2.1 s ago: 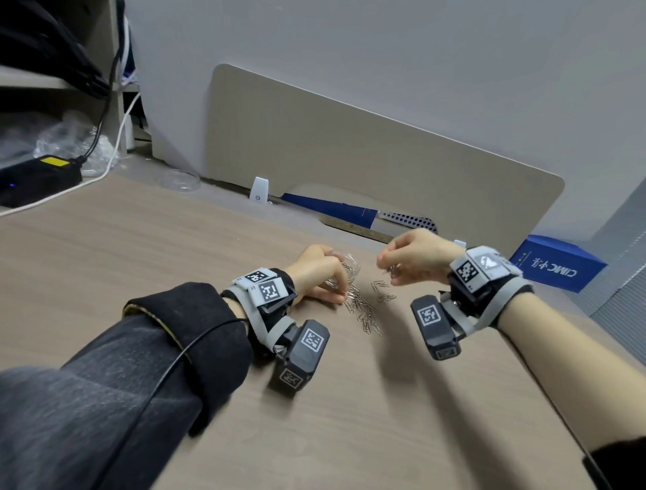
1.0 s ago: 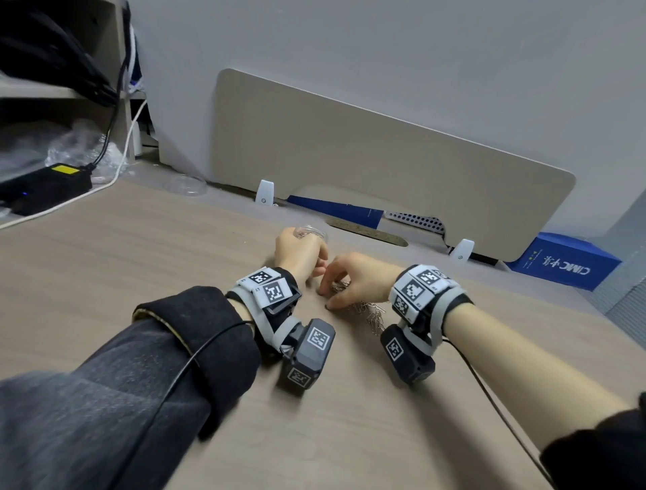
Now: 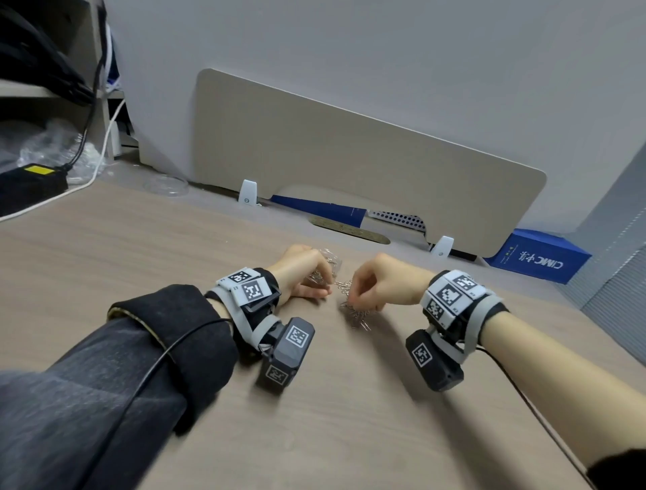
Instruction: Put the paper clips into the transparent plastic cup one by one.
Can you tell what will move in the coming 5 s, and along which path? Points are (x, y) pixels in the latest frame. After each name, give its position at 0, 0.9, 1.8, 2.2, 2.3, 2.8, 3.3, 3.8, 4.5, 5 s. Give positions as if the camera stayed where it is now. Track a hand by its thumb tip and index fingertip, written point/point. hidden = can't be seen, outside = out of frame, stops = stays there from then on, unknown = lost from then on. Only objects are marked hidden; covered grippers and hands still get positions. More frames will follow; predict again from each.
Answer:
transparent plastic cup: (325, 266) (324, 266) (325, 267) (327, 268) (326, 269) (335, 274) stops
pile of metal paper clips: (352, 309) (353, 294) (356, 303) (360, 305) (360, 305) (360, 305) (360, 305) (360, 305) (350, 301) (350, 300)
left hand: (330, 285)/(331, 266) (331, 285)/(331, 266) (331, 286)/(330, 266) (332, 287)/(332, 266) (331, 289)/(333, 268) (334, 296)/(345, 277) (334, 295)/(342, 275) stops
right hand: (355, 304)/(352, 304) (366, 288)/(370, 288) (353, 293)/(349, 288) (360, 286)/(361, 288) (360, 273)/(362, 275) (342, 256)/(339, 253) (358, 242)/(348, 246) (366, 296)/(368, 299) (362, 309)/(363, 305) (366, 303)/(369, 305)

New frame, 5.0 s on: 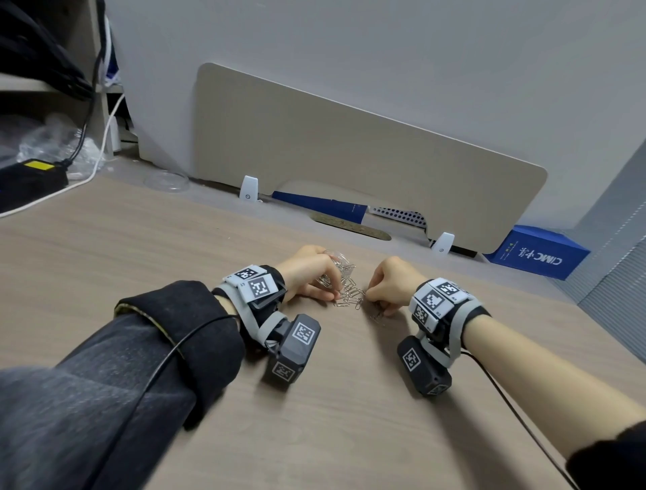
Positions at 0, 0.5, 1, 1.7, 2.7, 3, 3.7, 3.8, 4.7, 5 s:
transparent plastic cup: (337, 270) (339, 270) (337, 268) (333, 266) (322, 259) (322, 259) (326, 260) (330, 263) (326, 259) (322, 256)
pile of metal paper clips: (354, 296) (360, 299) (360, 299) (360, 299) (336, 289) (337, 293) (353, 293) (353, 293) (353, 293) (342, 292)
left hand: (339, 291)/(343, 268) (338, 292)/(345, 270) (338, 291)/(342, 266) (336, 286)/(337, 261) (327, 277)/(323, 252) (327, 278)/(325, 255) (328, 279)/(327, 256) (330, 284)/(331, 258) (326, 277)/(326, 252) (325, 276)/(327, 254)
right hand: (369, 299)/(373, 301) (363, 254)/(365, 255) (375, 263)/(378, 265) (372, 321)/(374, 329) (335, 299)/(342, 284) (346, 293)/(346, 292) (359, 276)/(364, 276) (357, 255)/(363, 258) (359, 287)/(354, 285) (336, 296)/(359, 295)

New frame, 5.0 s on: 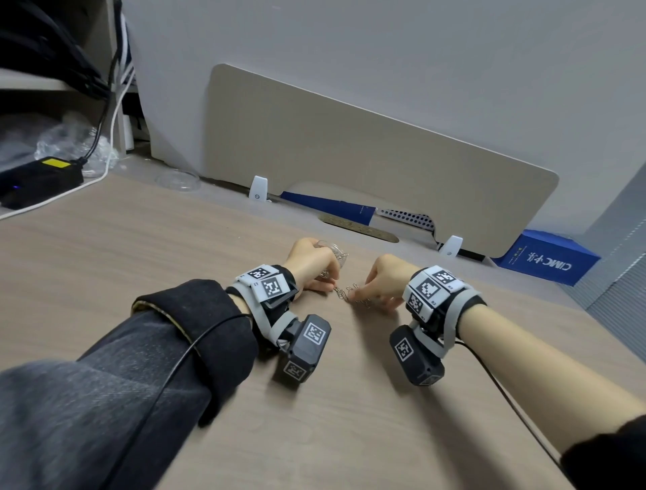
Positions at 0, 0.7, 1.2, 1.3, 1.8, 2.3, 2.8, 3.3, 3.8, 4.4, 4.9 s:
transparent plastic cup: (332, 258) (334, 259) (346, 267) (345, 268) (337, 261) (332, 257) (332, 258) (333, 259) (341, 264) (324, 253) (328, 256)
pile of metal paper clips: (351, 294) (359, 290) (352, 262) (350, 265) (339, 262) (334, 258) (334, 258) (335, 259) (341, 265) (326, 255) (329, 258)
left hand: (335, 277)/(337, 256) (335, 278)/(336, 255) (343, 291)/(352, 268) (345, 291)/(356, 269) (339, 282)/(341, 258) (336, 277)/(335, 255) (335, 278)/(335, 257) (336, 279)/(338, 257) (342, 286)/(347, 261) (328, 270)/(325, 248) (332, 273)/(330, 253)
right hand: (345, 297)/(367, 296) (362, 294)/(366, 293) (355, 253)/(358, 253) (350, 254)/(352, 253) (369, 307)/(371, 300) (371, 289)/(379, 293) (352, 288)/(358, 284) (351, 288)/(358, 297) (352, 241)/(356, 252) (333, 287)/(338, 289) (355, 272)/(365, 283)

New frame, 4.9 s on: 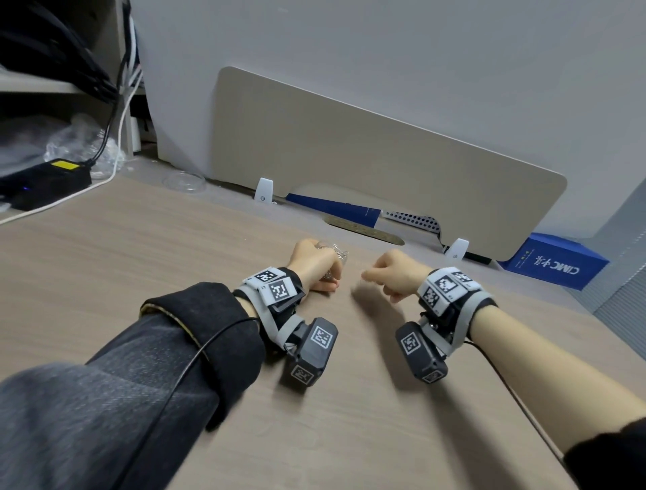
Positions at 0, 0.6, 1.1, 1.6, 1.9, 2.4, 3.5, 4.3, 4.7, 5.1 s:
transparent plastic cup: (334, 259) (350, 270) (351, 271) (350, 272) (350, 273) (352, 272) (349, 272) (352, 274) (371, 283) (409, 297)
pile of metal paper clips: (335, 261) (352, 271) (351, 272) (351, 273) (351, 274) (354, 273) (351, 273) (353, 275) (372, 285) (410, 297)
left hand: (338, 276)/(336, 256) (352, 293)/(356, 272) (351, 294)/(353, 273) (353, 294)/(355, 273) (352, 293)/(354, 273) (353, 294)/(359, 273) (351, 292)/(352, 270) (353, 295)/(357, 276) (373, 307)/(380, 285) (415, 319)/(409, 290)
right hand: (361, 275)/(371, 286) (372, 254)/(373, 260) (371, 309)/(367, 303) (370, 304)/(371, 307) (370, 304)/(376, 309) (370, 254)/(375, 262) (367, 284)/(374, 290) (363, 267)/(368, 279) (377, 270)/(384, 280) (444, 293)/(451, 285)

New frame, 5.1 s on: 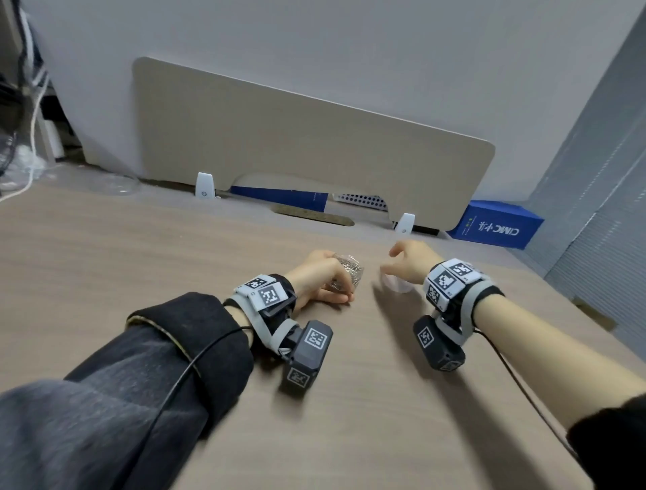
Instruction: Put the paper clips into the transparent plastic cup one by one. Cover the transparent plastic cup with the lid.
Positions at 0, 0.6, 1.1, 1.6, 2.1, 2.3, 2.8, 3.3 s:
transparent plastic cup: (346, 273) (338, 279) (319, 267) (319, 257) (321, 268) (324, 266) (317, 270) (326, 272)
pile of metal paper clips: (347, 273) (339, 278) (320, 267) (319, 253) (317, 263) (324, 261) (325, 270) (327, 278)
clear round plastic lid: (397, 280) (361, 244) (322, 255) (322, 245) (323, 256) (326, 253) (317, 259) (327, 257)
left hand: (351, 293)/(349, 267) (342, 300)/(344, 274) (334, 277)/(335, 268) (337, 265)/(337, 258) (341, 274)/(330, 263) (340, 271)/(328, 262) (335, 279)/(320, 267) (325, 277)/(321, 259)
right hand: (382, 265)/(391, 257) (361, 230)/(364, 235) (323, 251)/(328, 244) (327, 248)/(328, 241) (320, 257)/(326, 250) (327, 250)/(319, 245) (309, 260)/(314, 257) (318, 264)/(325, 250)

